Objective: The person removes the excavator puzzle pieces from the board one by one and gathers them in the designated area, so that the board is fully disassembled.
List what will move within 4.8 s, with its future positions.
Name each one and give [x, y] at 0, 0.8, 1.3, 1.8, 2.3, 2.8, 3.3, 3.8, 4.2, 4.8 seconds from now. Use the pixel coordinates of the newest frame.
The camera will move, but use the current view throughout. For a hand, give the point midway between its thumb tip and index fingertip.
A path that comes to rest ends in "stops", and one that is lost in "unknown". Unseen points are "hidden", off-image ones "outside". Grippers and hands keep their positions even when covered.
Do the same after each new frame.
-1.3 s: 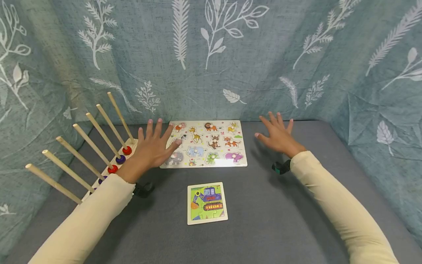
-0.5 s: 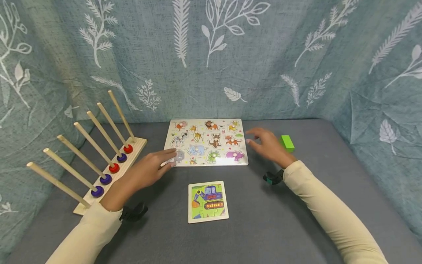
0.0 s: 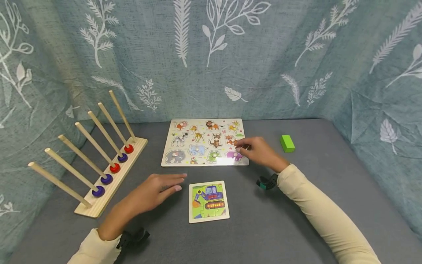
left hand: [177, 182] [199, 216] stops
right hand: [227, 148] [208, 169] [198, 175] [192, 181] [189, 181] stops

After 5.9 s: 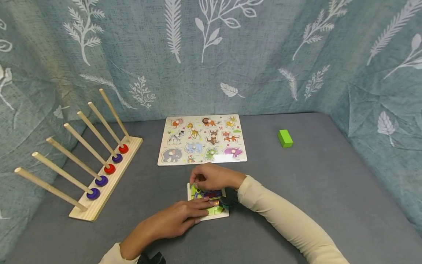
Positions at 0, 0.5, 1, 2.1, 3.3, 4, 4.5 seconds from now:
green corner jigsaw piece with excavator arm: [196, 190] [205, 180] [216, 175] [229, 176] [233, 179] [233, 179] hidden
right hand: [186, 183] [194, 172] [205, 168] [219, 170] [224, 169] [211, 172] [202, 179]

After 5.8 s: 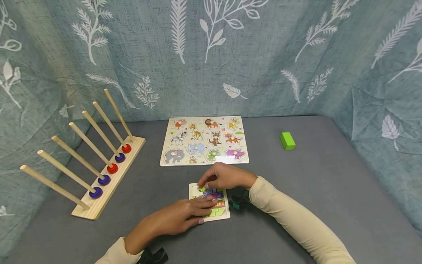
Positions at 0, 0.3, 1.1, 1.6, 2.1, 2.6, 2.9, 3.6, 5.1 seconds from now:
green and blue edge jigsaw piece: [206, 190] [205, 190] [205, 189] [206, 190] [206, 189] [207, 190] [208, 187] [213, 187] [233, 177]
right hand: [195, 185] [194, 185] [193, 183] [193, 182] [192, 182] [196, 186] [197, 181] [204, 181] [223, 171]

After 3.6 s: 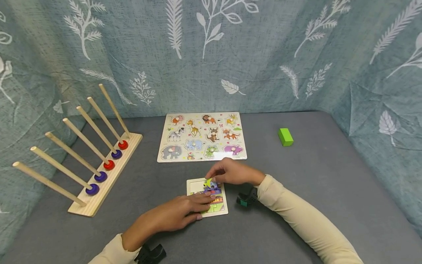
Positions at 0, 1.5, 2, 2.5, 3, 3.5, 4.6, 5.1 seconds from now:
green and blue edge jigsaw piece: [210, 184] [231, 174] [241, 174] [243, 174] [245, 173] [246, 173] hidden hidden
right hand: [202, 178] [221, 168] [232, 169] [234, 169] [234, 168] [234, 167] [214, 173] [205, 181]

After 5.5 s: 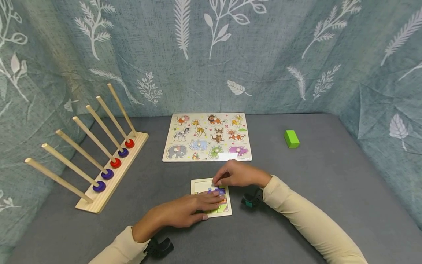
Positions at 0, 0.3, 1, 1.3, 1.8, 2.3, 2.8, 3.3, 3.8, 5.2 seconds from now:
green corner jigsaw piece with blue cab: [220, 186] [220, 186] [220, 186] [220, 186] [220, 185] [219, 182] [223, 182] [226, 180] [234, 175] [255, 171]
right hand: [208, 182] [207, 183] [207, 179] [207, 175] [204, 176] [205, 179] [212, 180] [215, 173] [222, 168] [243, 164]

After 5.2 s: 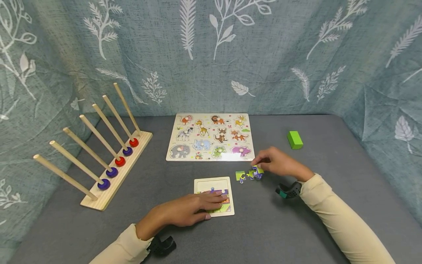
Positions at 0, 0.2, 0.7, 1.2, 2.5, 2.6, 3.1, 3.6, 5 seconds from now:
green corner jigsaw piece with blue cab: [258, 172] [261, 174] [268, 174] stops
right hand: [246, 164] [249, 167] [254, 167] [255, 167] [243, 167] [240, 168] [232, 171] [216, 176] [195, 185]

